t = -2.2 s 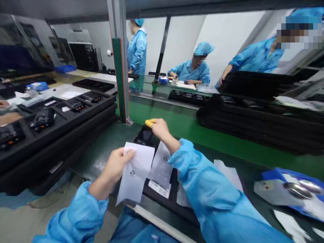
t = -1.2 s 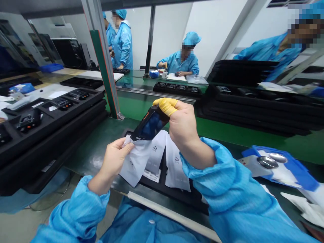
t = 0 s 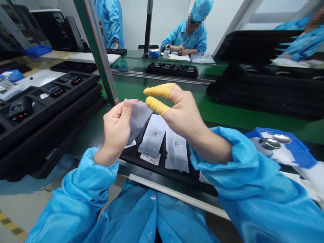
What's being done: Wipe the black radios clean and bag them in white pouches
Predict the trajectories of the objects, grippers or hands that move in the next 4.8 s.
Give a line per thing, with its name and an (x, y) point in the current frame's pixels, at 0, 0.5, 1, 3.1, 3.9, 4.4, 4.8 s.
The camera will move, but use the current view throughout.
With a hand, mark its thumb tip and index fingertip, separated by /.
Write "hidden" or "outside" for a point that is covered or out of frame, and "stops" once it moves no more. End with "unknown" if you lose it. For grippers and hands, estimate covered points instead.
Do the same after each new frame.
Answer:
white pouch: (137, 118) (128, 128) (204, 88) stops
black foam tray of white pouches: (163, 154) (163, 154) (171, 149) (241, 100) stops
left hand: (127, 99)/(134, 101) (130, 103)/(130, 108) (154, 167)/(154, 163) (246, 154)/(244, 144) outside unknown
right hand: (146, 101)/(142, 95) (197, 119)/(192, 113) (267, 156)/(264, 150) unknown

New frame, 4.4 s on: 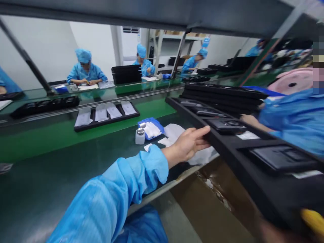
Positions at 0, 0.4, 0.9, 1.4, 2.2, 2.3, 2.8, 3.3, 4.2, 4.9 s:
black foam tray of radios: (246, 145) (188, 150) (45, 206) (67, 187) (81, 182) (90, 182) (72, 182) (76, 180) (74, 179) (74, 179)
black radio: (283, 158) (283, 158) (283, 158) (283, 158) (283, 158) (283, 158) (283, 158) (283, 158) (117, 165) (120, 166)
black radio: (225, 126) (225, 126) (225, 126) (225, 126) (225, 126) (225, 126) (225, 126) (95, 174) (89, 166) (89, 177)
left hand: (207, 127)/(207, 131) (104, 116)/(110, 135) (1, 242)/(26, 242) outside outside outside outside (103, 192)/(94, 176) (96, 180)/(90, 163) (113, 187)/(119, 179)

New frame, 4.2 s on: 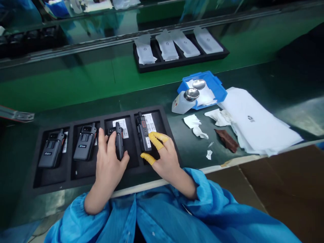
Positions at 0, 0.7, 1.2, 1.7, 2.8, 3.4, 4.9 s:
black radio: (143, 132) (144, 134) (144, 125) (144, 130) stops
left hand: (124, 150)/(115, 131) (149, 167)/(158, 161) (148, 152)/(151, 140) (154, 156)/(146, 129) (151, 149)/(144, 124) (154, 148)/(144, 121) (121, 153)/(108, 131)
right hand: (143, 152)/(147, 134) (153, 150)/(147, 135) (156, 151)/(150, 136) unknown

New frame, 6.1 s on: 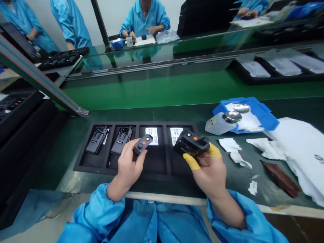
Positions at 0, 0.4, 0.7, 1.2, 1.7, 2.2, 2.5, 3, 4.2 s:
black radio: (191, 144) (186, 151) (190, 145) (173, 152) (183, 148) (179, 129) (184, 130) (181, 131) (181, 131)
black radio: (142, 144) (144, 156) (144, 152) (143, 148) (141, 146) (143, 121) (157, 125) (155, 126) (153, 131)
left hand: (142, 149)/(140, 141) (143, 158)/(144, 151) unknown
right hand: (184, 153)/(194, 140) (181, 159)/(186, 147) (189, 152)/(195, 133) (178, 151)/(169, 141) (188, 146)/(182, 132) (181, 131)/(186, 116) (186, 134)/(187, 118) (161, 164)/(160, 150) (127, 152)/(128, 146)

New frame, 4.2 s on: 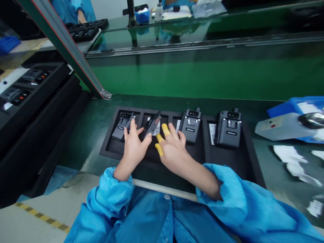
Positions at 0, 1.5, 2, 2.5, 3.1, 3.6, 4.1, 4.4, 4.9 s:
black radio: (152, 126) (144, 124) (145, 124) (165, 140) (163, 135) (186, 136) (180, 139) (179, 140) (171, 132)
black radio: (123, 126) (116, 119) (122, 123) (133, 142) (135, 138) (140, 139) (148, 140) (151, 140) (141, 138)
left hand: (150, 135)/(137, 119) (121, 125)/(110, 116) (131, 135)/(118, 117) (136, 143)/(132, 128) (142, 143)/(132, 128) (128, 132)/(137, 123) (154, 148)/(132, 113) (161, 152)/(136, 114) (130, 122)/(142, 129)
right hand: (159, 146)/(156, 138) (133, 136)/(147, 113) (141, 132)/(145, 119) (165, 150)/(164, 130) (167, 150)/(171, 122) (189, 136)/(179, 124) (185, 140)/(174, 125) (183, 141)/(174, 128) (179, 132)/(177, 120)

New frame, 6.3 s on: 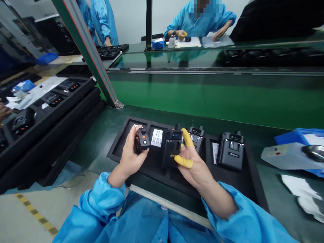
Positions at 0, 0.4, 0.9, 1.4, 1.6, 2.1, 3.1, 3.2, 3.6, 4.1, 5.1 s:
black radio: (231, 151) (231, 151) (231, 151) (231, 151) (231, 151) (231, 151) (231, 151) (231, 151) (231, 151) (231, 151) (232, 163)
black radio: (172, 148) (171, 143) (161, 130) (166, 135) stops
black radio: (142, 138) (129, 132) (140, 124) (143, 128) stops
small white wipe: (311, 209) (311, 209) (311, 209) (311, 209) (311, 209) (311, 209) (311, 209) (311, 209) outside (321, 219) hidden
left hand: (147, 149)/(135, 125) (137, 134)/(128, 119) (143, 117)/(140, 115) unknown
right hand: (174, 156)/(181, 127) (173, 147)/(178, 129) (156, 135)/(166, 119) (191, 178)/(184, 162) (223, 192)/(213, 175) (228, 201)/(214, 187) outside outside outside outside/(323, 210) unknown

